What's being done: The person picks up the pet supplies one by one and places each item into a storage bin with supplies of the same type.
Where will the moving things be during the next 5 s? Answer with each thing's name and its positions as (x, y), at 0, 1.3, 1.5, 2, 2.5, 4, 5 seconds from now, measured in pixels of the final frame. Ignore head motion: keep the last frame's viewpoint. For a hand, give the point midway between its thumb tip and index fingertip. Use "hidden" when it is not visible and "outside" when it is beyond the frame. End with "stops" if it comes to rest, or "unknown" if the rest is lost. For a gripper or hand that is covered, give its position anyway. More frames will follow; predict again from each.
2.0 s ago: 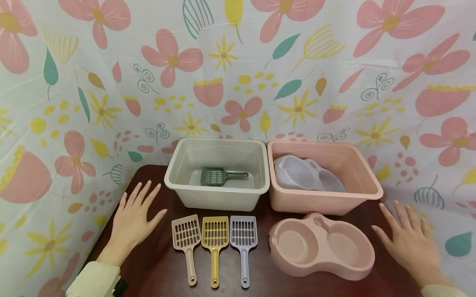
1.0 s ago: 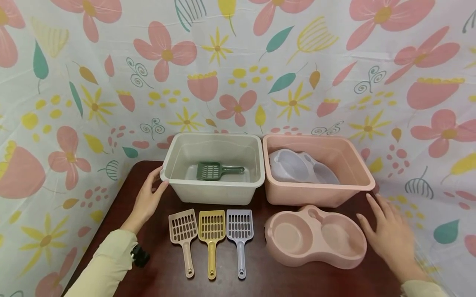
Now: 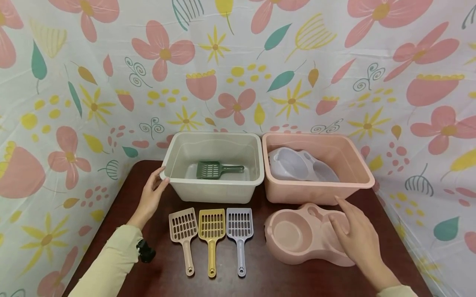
right hand: (340, 206) (290, 220) (284, 223) (269, 229) (258, 238) (248, 247) (247, 251)

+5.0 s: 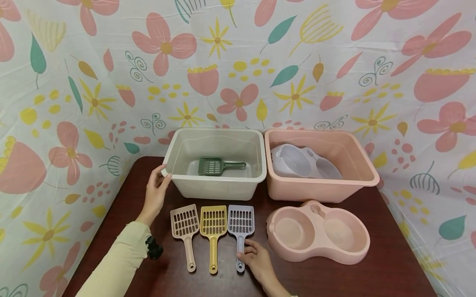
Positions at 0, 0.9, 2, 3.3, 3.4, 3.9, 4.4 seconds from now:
lavender litter scoop: (241, 230) (240, 229) (237, 224) (244, 201) (245, 198) (244, 188) (239, 174)
right hand: (249, 248) (249, 248) (246, 247) (254, 224) (255, 222) (254, 209) (248, 195)

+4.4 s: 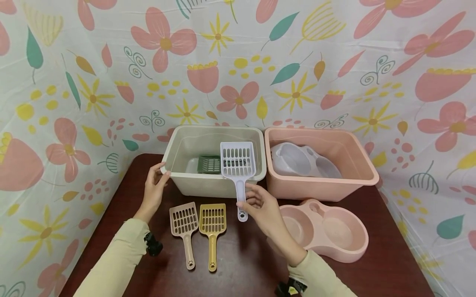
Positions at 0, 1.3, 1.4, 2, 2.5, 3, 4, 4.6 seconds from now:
lavender litter scoop: (239, 173) (237, 146) (237, 144) (236, 142) (235, 147) (231, 153) (219, 172) (219, 172)
right hand: (248, 194) (248, 162) (249, 160) (250, 156) (248, 159) (249, 160) (251, 156) (249, 171)

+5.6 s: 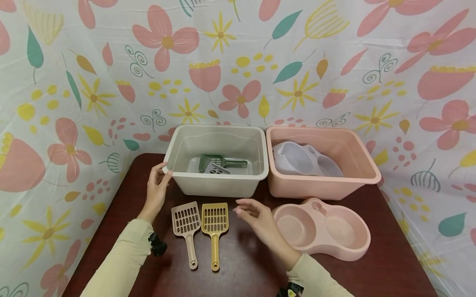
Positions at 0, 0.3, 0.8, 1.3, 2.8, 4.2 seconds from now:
right hand: (243, 207) (241, 217) (235, 228) (231, 238) (224, 248) (224, 246)

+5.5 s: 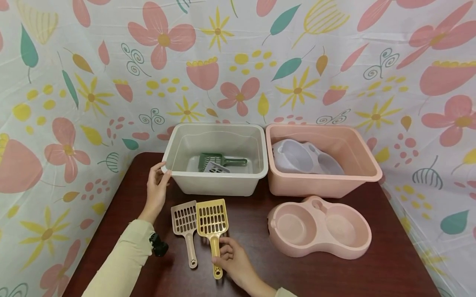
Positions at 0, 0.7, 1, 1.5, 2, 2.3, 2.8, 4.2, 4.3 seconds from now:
yellow litter scoop: (213, 230) (212, 227) (212, 224) (214, 218) (219, 206) (219, 201) (221, 185) (227, 158) (228, 154)
right hand: (222, 250) (222, 248) (223, 245) (223, 239) (227, 228) (228, 222) (231, 207) (235, 174) (236, 172)

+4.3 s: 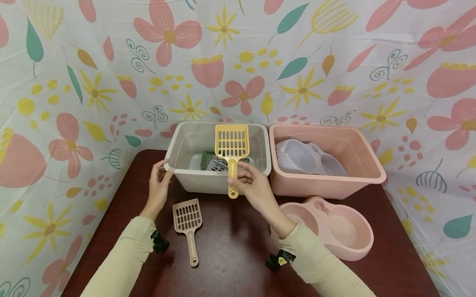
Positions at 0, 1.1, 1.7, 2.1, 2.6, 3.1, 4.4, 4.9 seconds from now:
yellow litter scoop: (232, 153) (243, 141) (249, 140) (250, 142) (247, 143) (247, 144) (236, 165) (236, 165)
right hand: (240, 171) (250, 156) (256, 153) (257, 154) (257, 155) (258, 155) (254, 157) (247, 165)

